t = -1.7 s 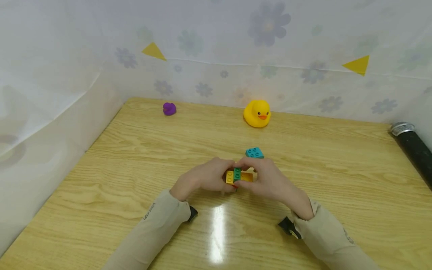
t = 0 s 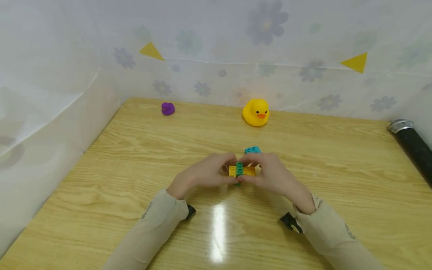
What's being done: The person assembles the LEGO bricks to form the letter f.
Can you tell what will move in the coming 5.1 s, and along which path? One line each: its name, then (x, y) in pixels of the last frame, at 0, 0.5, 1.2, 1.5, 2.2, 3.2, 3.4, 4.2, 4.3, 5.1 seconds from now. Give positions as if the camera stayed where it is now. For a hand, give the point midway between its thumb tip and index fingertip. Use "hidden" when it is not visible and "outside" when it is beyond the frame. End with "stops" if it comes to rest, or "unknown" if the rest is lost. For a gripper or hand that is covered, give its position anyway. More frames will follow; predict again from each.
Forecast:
small green LEGO brick: (240, 169) (239, 171) (238, 173) (238, 173) (238, 173) (238, 173) (239, 173) (238, 176) stops
turquoise curved LEGO brick: (253, 151) (253, 151) (253, 151) (252, 154) (253, 160) (256, 156) (253, 156) (242, 162) (243, 163) (245, 167)
right hand: (240, 172) (241, 173) (250, 165) (254, 154) (254, 161) (256, 151) (254, 152) (244, 160) (245, 161) (245, 168)

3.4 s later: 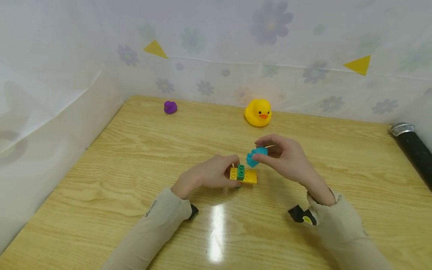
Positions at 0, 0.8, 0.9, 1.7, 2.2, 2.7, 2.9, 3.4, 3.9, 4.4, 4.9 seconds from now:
turquoise curved LEGO brick: (257, 156) (245, 162) (246, 162) (248, 167) (248, 167) (249, 167) (249, 168) stops
right hand: (257, 152) (246, 160) (248, 161) (248, 167) (247, 168) (247, 167) (247, 167) (244, 170) stops

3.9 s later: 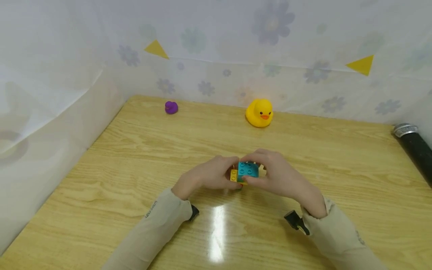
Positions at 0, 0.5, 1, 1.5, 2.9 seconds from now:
small green LEGO brick: (240, 180) (240, 180) hidden hidden (239, 160)
turquoise curved LEGO brick: (248, 170) (248, 170) (248, 171) (249, 167) (245, 151)
LEGO stack with yellow plate: (241, 181) (242, 182) (241, 183) (240, 179) (241, 169)
left hand: (242, 180) (242, 180) (239, 180) (241, 175) (239, 165)
right hand: (244, 171) (246, 172) (246, 172) (248, 168) (253, 163)

